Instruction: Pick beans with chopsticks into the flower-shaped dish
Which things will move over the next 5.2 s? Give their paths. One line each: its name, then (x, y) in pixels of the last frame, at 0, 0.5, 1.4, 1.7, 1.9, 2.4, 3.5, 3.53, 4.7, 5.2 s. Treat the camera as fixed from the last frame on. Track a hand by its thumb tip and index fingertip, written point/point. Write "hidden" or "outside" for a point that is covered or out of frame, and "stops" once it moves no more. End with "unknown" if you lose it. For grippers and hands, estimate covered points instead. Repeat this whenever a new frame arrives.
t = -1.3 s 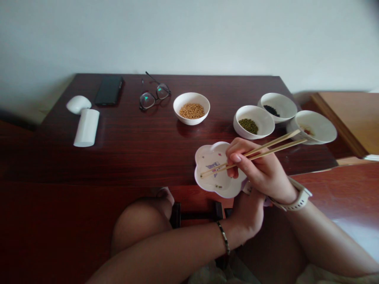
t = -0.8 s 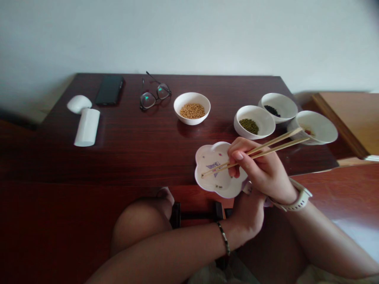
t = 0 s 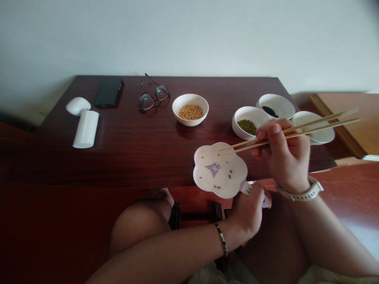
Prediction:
pair of wooden chopsticks: (287, 134) (300, 135) (289, 138) (288, 138) (289, 138) (289, 138) (305, 133) (306, 132) (269, 133) (273, 134)
flower-shaped dish with handle: (220, 170) (221, 171) (220, 170) (220, 170) (220, 170) (220, 170) (220, 169) (220, 168) (213, 154) (212, 155)
left hand: (263, 186)/(267, 206) (262, 188)/(267, 206) (261, 187)/(268, 206) (262, 186)/(268, 205) (262, 187)/(268, 206) (261, 186)/(267, 206) (261, 185)/(267, 205) (261, 185)/(266, 205) (259, 173)/(255, 192) (256, 173)/(258, 194)
right hand: (272, 124)/(263, 141) (275, 129)/(270, 147) (264, 136)/(262, 152) (264, 135)/(263, 153) (264, 135)/(263, 152) (264, 135)/(263, 154) (287, 125)/(276, 145) (292, 123)/(279, 143) (271, 118)/(256, 134) (267, 125)/(254, 140)

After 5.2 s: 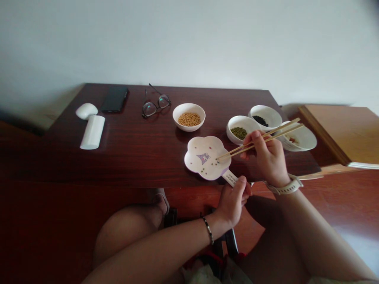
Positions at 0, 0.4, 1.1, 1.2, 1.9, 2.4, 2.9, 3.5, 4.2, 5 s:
pair of wooden chopsticks: (259, 140) (259, 140) (270, 137) (286, 132) (253, 142) (252, 142) (250, 142) (251, 142) (275, 134) (258, 140)
right hand: (254, 132)/(245, 145) (254, 132)/(244, 146) (270, 124)/(258, 139) (290, 118)/(274, 133) (249, 133)/(241, 147) (246, 133)/(239, 147) (245, 133)/(238, 148) (245, 134)/(237, 148) (276, 121)/(263, 137) (250, 133)/(243, 148)

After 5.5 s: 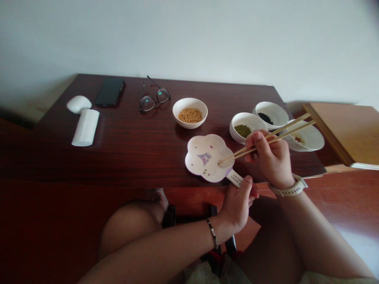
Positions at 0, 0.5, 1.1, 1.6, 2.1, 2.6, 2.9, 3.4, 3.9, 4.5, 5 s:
pair of wooden chopsticks: (266, 140) (269, 139) (259, 142) (258, 143) (256, 143) (261, 141) (271, 137) (267, 139) (271, 139) stops
right hand: (256, 132)/(247, 150) (261, 130)/(252, 147) (253, 133)/(244, 149) (251, 134)/(241, 149) (249, 134)/(239, 149) (256, 131)/(244, 147) (265, 127)/(254, 143) (259, 130)/(249, 147) (265, 128)/(255, 145) (260, 129)/(249, 146) (263, 128)/(252, 146)

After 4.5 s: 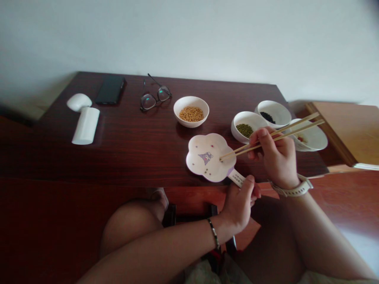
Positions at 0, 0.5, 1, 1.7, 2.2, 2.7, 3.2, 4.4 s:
pair of wooden chopsticks: (271, 138) (273, 138) (321, 123) (255, 146) (252, 146) (253, 146) (309, 126) (249, 148)
right hand: (262, 129)/(251, 145) (265, 127)/(254, 145) (341, 106)/(316, 123) (245, 138)/(238, 153) (242, 139)/(236, 154) (245, 138)/(237, 153) (320, 110)/(299, 126) (240, 141)/(234, 155)

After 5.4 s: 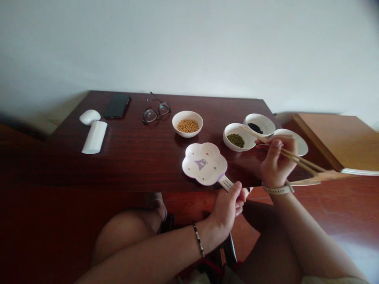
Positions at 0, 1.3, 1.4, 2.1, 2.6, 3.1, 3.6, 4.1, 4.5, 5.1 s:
pair of wooden chopsticks: hidden (243, 156) (243, 158) (231, 174) (230, 173) (230, 171) (230, 173) stops
flower-shaped dish with handle: (205, 163) (189, 163) (189, 162) (190, 157) stops
black smartphone: (117, 106) (117, 106) (117, 106) (117, 106) (117, 106) (117, 106) (116, 104) (118, 106) (127, 125) (124, 138)
left hand: (243, 181)/(242, 200) (155, 167)/(158, 175) (153, 164)/(155, 173) (162, 161)/(164, 165) (147, 159)/(149, 158) (142, 155)/(146, 156) (125, 107)/(112, 103) (129, 106)/(111, 99) (137, 131)/(114, 120) (136, 146)/(103, 129)

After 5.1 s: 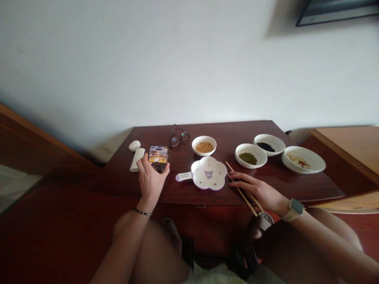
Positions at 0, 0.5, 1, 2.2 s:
pair of wooden chopsticks: (244, 189) (240, 190) (239, 188) (238, 179)
left hand: (167, 164)/(148, 153) (165, 164)/(147, 153) (161, 159)/(145, 153) (162, 160)/(151, 156)
right hand: (243, 195)/(229, 186) (246, 191)/(229, 185) (237, 189)/(233, 188) (240, 180)/(237, 181)

